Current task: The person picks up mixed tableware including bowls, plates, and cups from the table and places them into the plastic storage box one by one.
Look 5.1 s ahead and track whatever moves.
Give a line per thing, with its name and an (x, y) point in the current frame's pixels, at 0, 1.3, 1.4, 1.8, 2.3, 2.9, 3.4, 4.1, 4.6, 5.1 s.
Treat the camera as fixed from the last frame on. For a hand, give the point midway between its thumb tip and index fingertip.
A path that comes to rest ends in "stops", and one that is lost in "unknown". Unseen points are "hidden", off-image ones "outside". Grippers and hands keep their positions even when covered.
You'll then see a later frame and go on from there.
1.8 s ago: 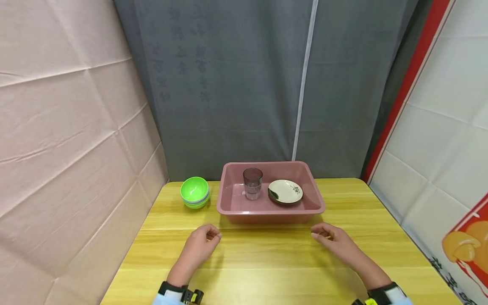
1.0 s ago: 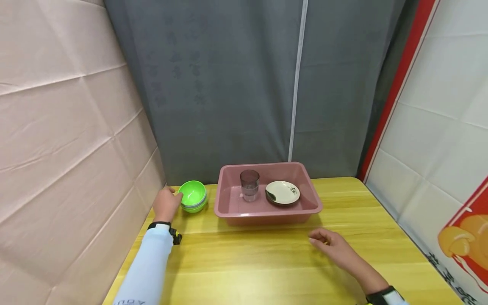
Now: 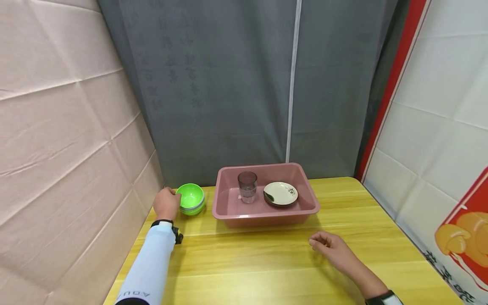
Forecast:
green plastic bowl: (190, 196) (185, 209) (187, 213) (205, 226) (230, 239) (254, 245) (260, 243) (263, 240) (275, 227) (283, 200)
left hand: (174, 196) (167, 210) (170, 213) (190, 225) (215, 235) (238, 239) (244, 239) (247, 237) (231, 231) (208, 235)
right hand: (310, 244) (309, 239) (308, 238) (302, 236) (289, 239) (274, 241) (274, 241) (277, 239) (287, 224) (295, 198)

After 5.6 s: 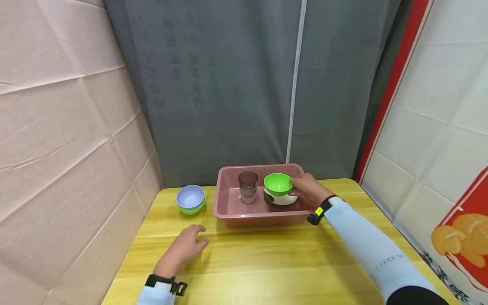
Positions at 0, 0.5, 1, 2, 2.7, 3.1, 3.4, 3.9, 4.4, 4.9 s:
left hand: (205, 237) (201, 229) (202, 230) (203, 230) (204, 231) (208, 231) (211, 232) (213, 234) (188, 210) (174, 200)
right hand: (290, 185) (291, 180) (289, 188) (284, 188) (308, 197) (319, 214) (314, 225) (311, 231) (309, 235) (306, 238)

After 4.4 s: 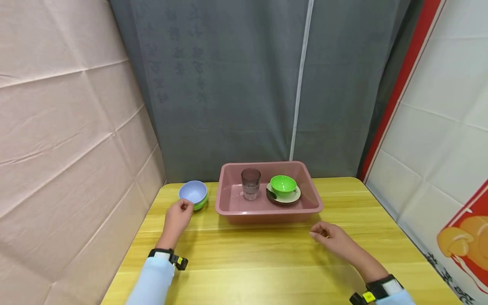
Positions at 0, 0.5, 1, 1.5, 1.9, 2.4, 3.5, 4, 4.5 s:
blue plastic bowl: (193, 192) (193, 192) (194, 193) (193, 193) (190, 191) (188, 199) (236, 219) (261, 232) (268, 233)
left hand: (190, 206) (177, 197) (177, 196) (177, 194) (174, 195) (170, 200) (219, 216) (244, 226) (250, 228)
right hand: (311, 235) (308, 237) (307, 238) (309, 239) (308, 240) (308, 237) (288, 227) (277, 229) (280, 231)

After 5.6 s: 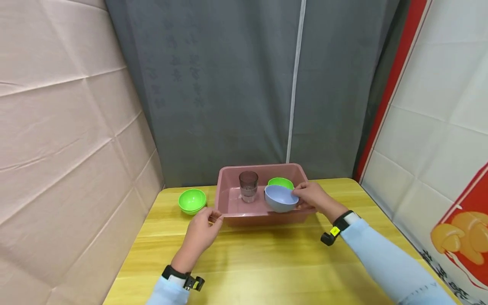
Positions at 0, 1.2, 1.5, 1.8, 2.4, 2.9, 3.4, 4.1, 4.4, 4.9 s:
blue plastic bowl: (281, 198) (280, 181) stops
left hand: (221, 219) (203, 221) (203, 222) (204, 222) (203, 222) (204, 222) (204, 223) (209, 230) (210, 233) (193, 212)
right hand: (293, 195) (294, 177) (294, 177) (293, 183) (291, 185) (295, 184) (312, 202) (308, 225) (308, 229) (306, 233)

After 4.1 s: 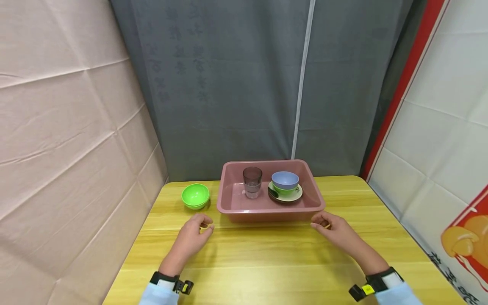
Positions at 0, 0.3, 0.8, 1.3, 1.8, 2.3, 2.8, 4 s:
green plastic bowl: (195, 195) (195, 195) (195, 195) (195, 195) (196, 195) (195, 195) (191, 194) (237, 230)
left hand: (212, 227) (213, 230) (196, 209) (179, 197) (181, 200) (180, 197) (174, 196) (221, 225)
right hand: (313, 225) (312, 229) (310, 232) (309, 236) (308, 237) (308, 238) (309, 237) (291, 236)

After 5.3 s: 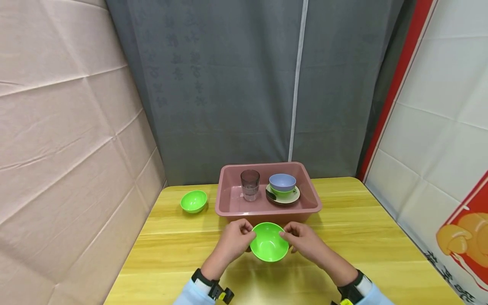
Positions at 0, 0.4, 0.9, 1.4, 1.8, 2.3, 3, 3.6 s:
green plastic bowl: (269, 242) (270, 242) (271, 241) (282, 222) (289, 203) (287, 181) (282, 173) hidden
left hand: (252, 237) (254, 237) (254, 234) (219, 221) (201, 219) stops
right hand: (281, 238) (282, 239) (283, 237) (293, 218) (301, 200) (301, 179) (295, 172) unknown

